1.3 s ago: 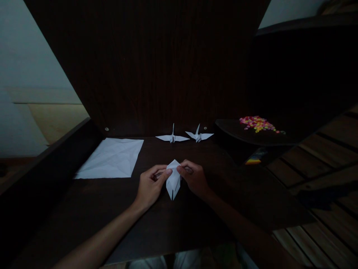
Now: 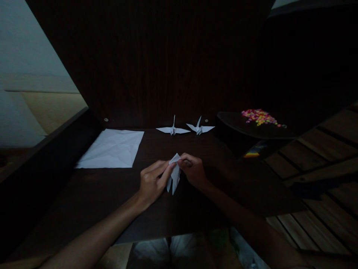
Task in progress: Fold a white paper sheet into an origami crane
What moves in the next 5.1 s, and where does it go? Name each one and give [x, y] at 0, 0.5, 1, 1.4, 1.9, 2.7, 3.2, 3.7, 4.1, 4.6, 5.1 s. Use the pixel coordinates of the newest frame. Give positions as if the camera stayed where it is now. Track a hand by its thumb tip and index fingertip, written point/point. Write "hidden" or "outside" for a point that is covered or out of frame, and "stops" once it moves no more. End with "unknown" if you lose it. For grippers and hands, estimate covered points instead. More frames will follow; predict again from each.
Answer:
left hand: [173, 168]/[178, 164] [173, 168]/[177, 166] [172, 168]/[176, 168] [171, 168]/[176, 169] [173, 168]/[177, 164] [173, 163]/[175, 162] [175, 164]/[176, 164] [171, 161]/[171, 159] [172, 164]/[174, 158] [169, 164]/[175, 157] [170, 162]/[174, 155]
right hand: [177, 161]/[178, 165] [176, 162]/[177, 167] [176, 163]/[176, 169] [176, 165]/[177, 170] [176, 163]/[177, 171] [177, 163]/[179, 168] [176, 162]/[178, 168] [176, 163]/[179, 166] [177, 158]/[176, 161] [176, 162]/[177, 158] [178, 163]/[173, 159]

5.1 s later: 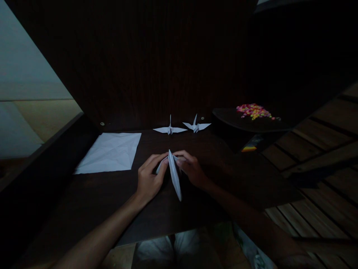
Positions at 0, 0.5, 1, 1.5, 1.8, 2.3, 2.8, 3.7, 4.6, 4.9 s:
partly folded white origami paper: [174, 173] [169, 176] [170, 172] [170, 175] [169, 170] [172, 171] [174, 171] [165, 176] [171, 171] [171, 170]
left hand: [168, 162]/[171, 155] [169, 164]/[169, 161] [173, 163]/[173, 164] [170, 162]/[171, 165] [167, 157]/[169, 164] [169, 163]/[168, 165] [170, 161]/[171, 164] [169, 159]/[162, 156] [170, 160]/[170, 166] [166, 162]/[164, 149]
right hand: [176, 162]/[171, 158] [170, 165]/[174, 161] [174, 160]/[177, 168] [174, 160]/[174, 169] [175, 156]/[175, 164] [175, 157]/[174, 159] [174, 157]/[173, 157] [169, 165]/[170, 165] [172, 162]/[173, 153] [174, 160]/[173, 158]

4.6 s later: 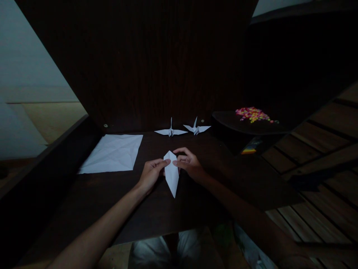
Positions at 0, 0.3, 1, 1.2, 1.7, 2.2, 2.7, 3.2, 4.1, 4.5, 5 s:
partly folded white origami paper: [172, 172] [172, 171] [171, 172] [173, 171] [174, 168] [174, 168] [174, 171] [174, 167] [176, 166] [176, 167] [174, 164]
left hand: [171, 160]/[171, 166] [167, 163]/[165, 150] [164, 170]/[171, 157] [167, 168]/[171, 157] [168, 162]/[170, 156] [168, 165]/[171, 156] [173, 163]/[171, 159] [172, 162]/[172, 163] [169, 163]/[169, 158] [173, 166]/[172, 157] [171, 163]/[171, 156]
right hand: [173, 163]/[174, 154] [175, 161]/[174, 158] [178, 163]/[173, 159] [179, 161]/[174, 158] [180, 163]/[174, 156] [177, 159]/[174, 158] [174, 160]/[176, 161] [172, 162]/[177, 160] [176, 159]/[178, 157] stops

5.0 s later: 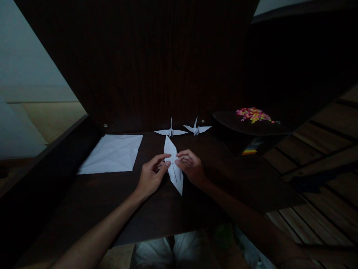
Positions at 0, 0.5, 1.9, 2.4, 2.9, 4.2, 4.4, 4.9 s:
partly folded white origami paper: [173, 165] [170, 164] [169, 158] [174, 163] [170, 158] [172, 166] stops
left hand: [171, 164]/[171, 157] [168, 163]/[169, 155] [166, 162]/[168, 154] [166, 163]/[169, 156] [169, 162]/[164, 152] [171, 163]/[172, 160] stops
right hand: [176, 162]/[178, 158] [177, 167]/[177, 155] [175, 163]/[173, 155] [176, 162]/[175, 154] [177, 156]/[178, 163] [174, 163]/[169, 158] [174, 163]/[169, 159] [174, 163]/[169, 163]

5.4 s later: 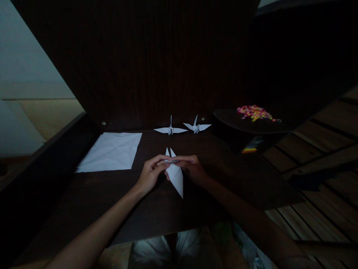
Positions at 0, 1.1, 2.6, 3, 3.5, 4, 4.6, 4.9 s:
partly folded white origami paper: [174, 170] [173, 166] [173, 169] [173, 168] [171, 166] [172, 162] [175, 161] [175, 161]
left hand: [170, 164]/[172, 162] [170, 163]/[169, 164] [171, 162]/[165, 159] [175, 165]/[169, 157] [175, 166]/[171, 163] [175, 163]/[175, 166] stops
right hand: [176, 163]/[171, 163] [176, 161]/[174, 159] [173, 161]/[176, 157] [175, 159]/[180, 156] [172, 159]/[176, 155] [174, 160]/[176, 160] [174, 156]/[176, 162] [175, 156]/[177, 162]

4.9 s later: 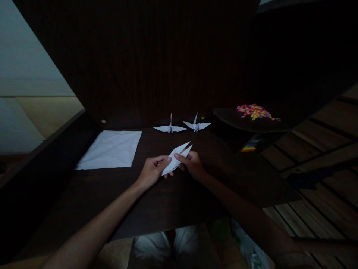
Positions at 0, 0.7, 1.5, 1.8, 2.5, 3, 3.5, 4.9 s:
partly folded white origami paper: [175, 159] [175, 162] [174, 161] [175, 161] [175, 156] [176, 158] [176, 164] [171, 166]
left hand: [174, 159]/[177, 162] [174, 160]/[175, 165] [174, 161]/[174, 166] [176, 163]/[173, 167] [171, 158]/[170, 160] [174, 163]/[170, 161] [178, 172]/[174, 166] [172, 161]/[170, 167]
right hand: [174, 154]/[176, 160] [174, 155]/[175, 162] [173, 155]/[176, 162] [173, 155]/[175, 162] [176, 151]/[178, 159] [176, 152]/[179, 161] [173, 156]/[176, 160] [172, 161]/[174, 168]

